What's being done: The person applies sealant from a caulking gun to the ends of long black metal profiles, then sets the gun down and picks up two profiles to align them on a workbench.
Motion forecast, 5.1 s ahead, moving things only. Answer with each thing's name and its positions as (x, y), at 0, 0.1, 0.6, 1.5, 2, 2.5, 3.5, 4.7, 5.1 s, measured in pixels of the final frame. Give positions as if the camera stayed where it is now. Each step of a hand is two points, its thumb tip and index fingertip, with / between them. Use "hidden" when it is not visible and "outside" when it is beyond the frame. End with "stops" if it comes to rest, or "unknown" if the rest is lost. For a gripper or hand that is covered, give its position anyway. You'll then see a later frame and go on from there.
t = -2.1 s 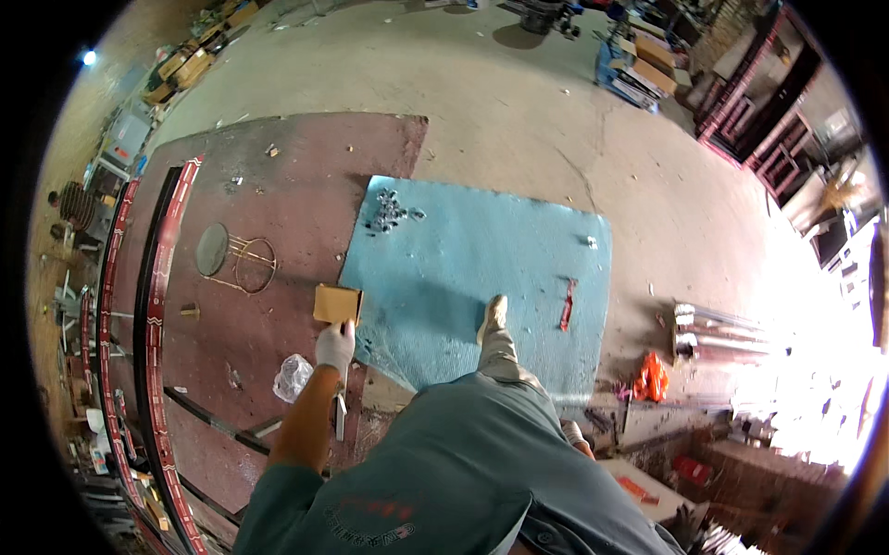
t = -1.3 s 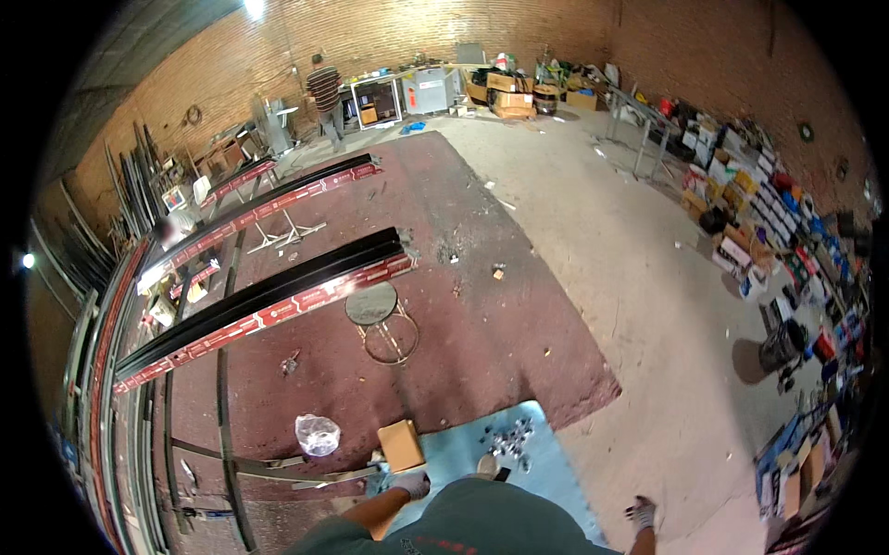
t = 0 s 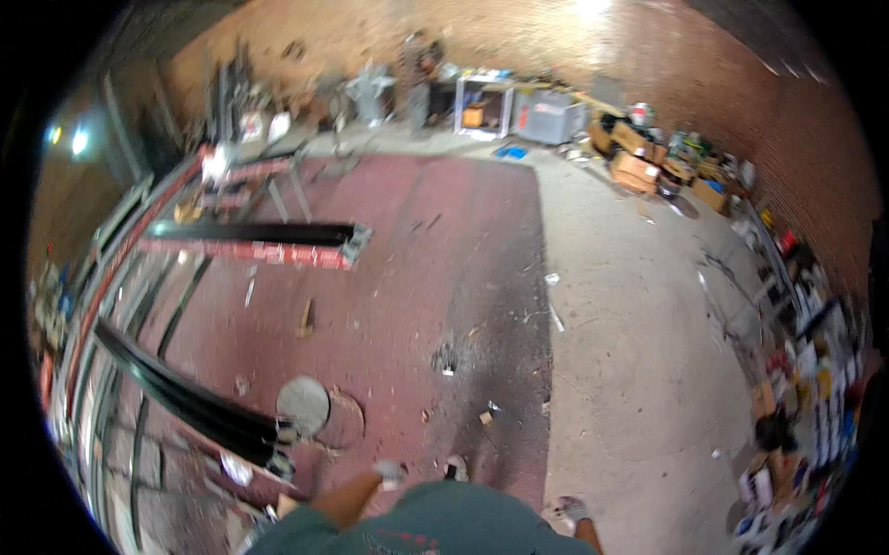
long black metal profile with red film: (250, 250) (250, 250) (250, 250) (260, 265) (250, 261) (259, 251) (244, 266) (238, 267) (244, 259)
long black metal profile with red film: (253, 232) (253, 232) (253, 232) (271, 249) (277, 223) (294, 208) (295, 198) stops
left hand: (412, 479)/(414, 474) (416, 447)/(416, 443) (392, 384)/(385, 392) (331, 268)/(322, 283) (324, 272)/(304, 289) (337, 258)/(310, 271) (320, 284)/(290, 291) (319, 282)/(290, 292) (327, 262)/(300, 274)
right hand: (565, 505)/(564, 503) (559, 507)/(558, 509) (561, 375)/(563, 384) (354, 258)/(353, 252) (348, 224)/(348, 219) (366, 216)/(362, 201) (374, 200)/(367, 187) (373, 199)/(367, 185) (368, 205)/(364, 190)

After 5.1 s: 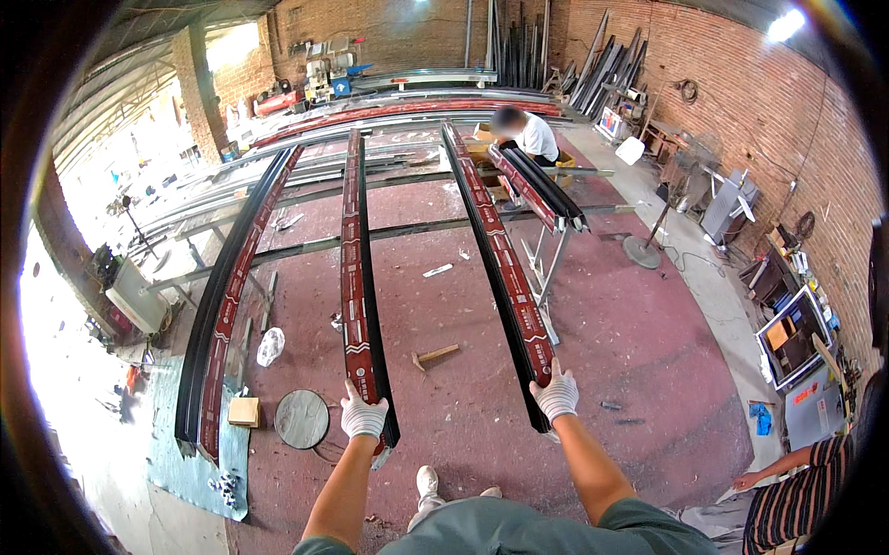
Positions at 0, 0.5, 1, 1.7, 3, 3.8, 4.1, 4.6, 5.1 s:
long black metal profile with red film: (357, 271) (340, 270) (349, 270) (325, 275) (359, 276) (365, 281) (333, 285) (338, 282) (335, 270)
long black metal profile with red film: (499, 261) (508, 256) (508, 258) (513, 254) (520, 264) stops
left hand: (383, 404)/(343, 380) (340, 409)/(309, 383) (363, 408)/(330, 385) (323, 410)/(294, 385) (380, 390)/(374, 391) (381, 383)/(370, 385) (336, 380)/(333, 384) (342, 389)/(325, 396) (357, 397)/(316, 374)
right hand: (534, 386)/(559, 358) (556, 379)/(578, 351) (545, 382)/(569, 356) (561, 376)/(583, 349) (584, 386)/(606, 369) (608, 421)/(629, 406) (615, 423)/(635, 408) (603, 412)/(623, 397) (569, 415)/(590, 394)

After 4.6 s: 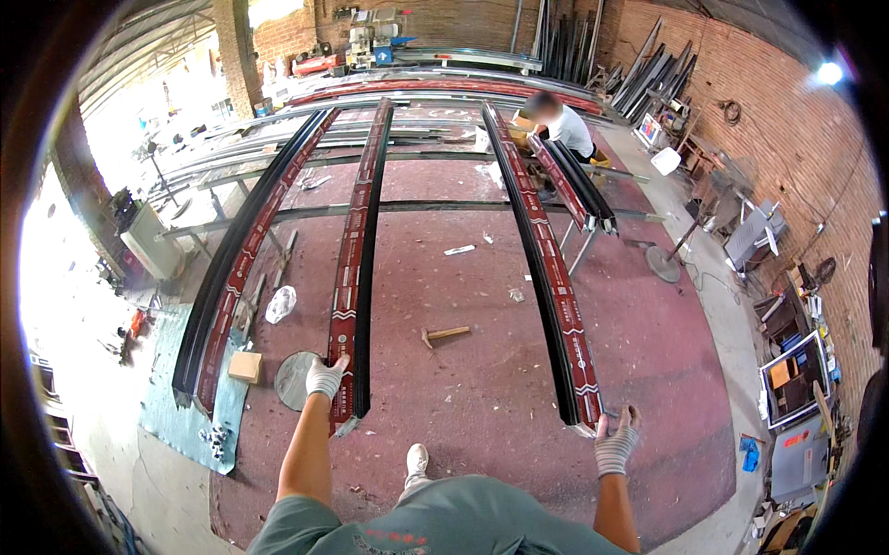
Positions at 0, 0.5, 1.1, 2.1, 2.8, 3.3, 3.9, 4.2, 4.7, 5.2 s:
long black metal profile with red film: (356, 250) (351, 240) (326, 221) stops
long black metal profile with red film: (540, 254) (541, 257) (475, 205) stops
left hand: (345, 358)/(327, 363) (360, 369)/(321, 341) (484, 396)/(492, 383) (647, 380)/(639, 380) (662, 357)/(650, 361) (670, 311)/(662, 318) (661, 246)/(655, 252) (655, 249)/(650, 255) (663, 251)/(661, 260) (674, 264)/(671, 273)
right hand: (603, 419)/(625, 407) (570, 417)/(594, 399) (578, 493)/(597, 490) (667, 469)/(669, 467) (680, 451)/(678, 459) (710, 276)/(710, 277) (672, 187)/(670, 187) (631, 161)/(629, 163) (602, 161)/(600, 169) (607, 152)/(602, 158)

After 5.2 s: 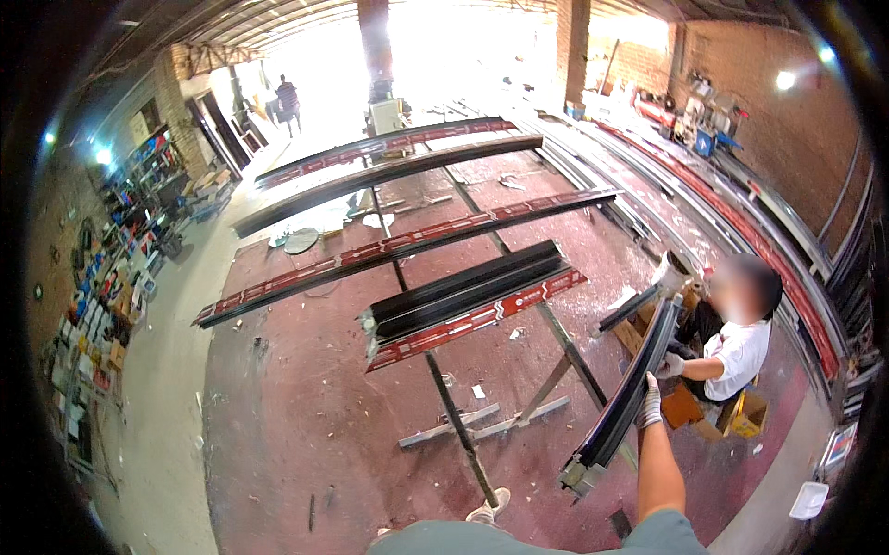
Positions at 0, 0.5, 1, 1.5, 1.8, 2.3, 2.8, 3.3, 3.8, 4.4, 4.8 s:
short black profile with red film and corner brackets: (632, 393) (487, 425) (216, 384) (150, 377) (127, 370) (127, 330) (134, 278) (138, 235) (140, 215) (160, 213) (171, 216)
left hand: (375, 518)/(371, 515) outside (215, 479)/(230, 462) (119, 435)/(134, 431) (100, 426)/(115, 427) (95, 371)/(108, 374) (120, 299)/(130, 303) (153, 263)/(161, 266) (170, 243)/(176, 245) (187, 234)/(192, 229) (196, 229)/(202, 228)
right hand: (650, 371)/(637, 373) (559, 379)/(552, 370) (215, 394)/(230, 378) (153, 395)/(160, 392) (154, 357)/(155, 348) (139, 308)/(141, 305) (176, 265)/(182, 263) (183, 263)/(189, 260) (163, 289)/(173, 283) (164, 300)/(173, 298) (156, 296)/(164, 299)

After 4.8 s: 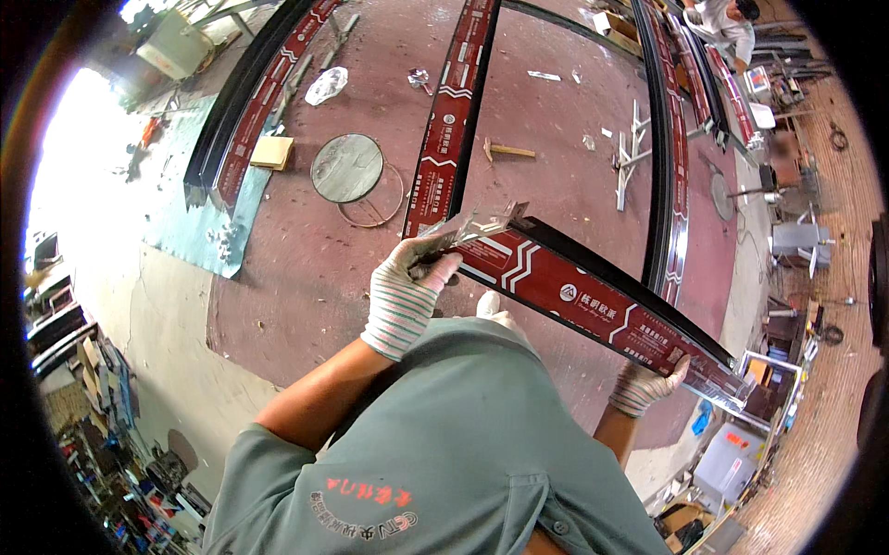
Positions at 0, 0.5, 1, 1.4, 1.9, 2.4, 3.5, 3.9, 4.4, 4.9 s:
long black metal profile with red film: (461, 83) (477, 87) (439, 92) (439, 95) (442, 100) (436, 102) (433, 93) stops
short black profile with red film and corner brackets: (594, 298) (580, 338) (531, 320) (525, 312) (525, 309) (525, 308) (532, 300) (523, 303) (516, 300) (515, 299)
left hand: (451, 259)/(443, 240) (439, 217)/(426, 219) (373, 203)/(368, 170) (360, 210)/(363, 188) (375, 276)/(360, 201) (366, 278)/(361, 203) (342, 287)/(337, 207) (335, 272)/(342, 209) (345, 272)/(351, 205) (387, 163)/(385, 163)
right hand: (689, 359)/(686, 335) (656, 377)/(649, 363) (594, 340)/(583, 327) (579, 326)/(568, 312) (578, 322)/(570, 311) (581, 322)/(573, 309) (568, 309)/(560, 303) (566, 317)/(555, 306) (573, 318)/(563, 307) (574, 314)/(565, 305)

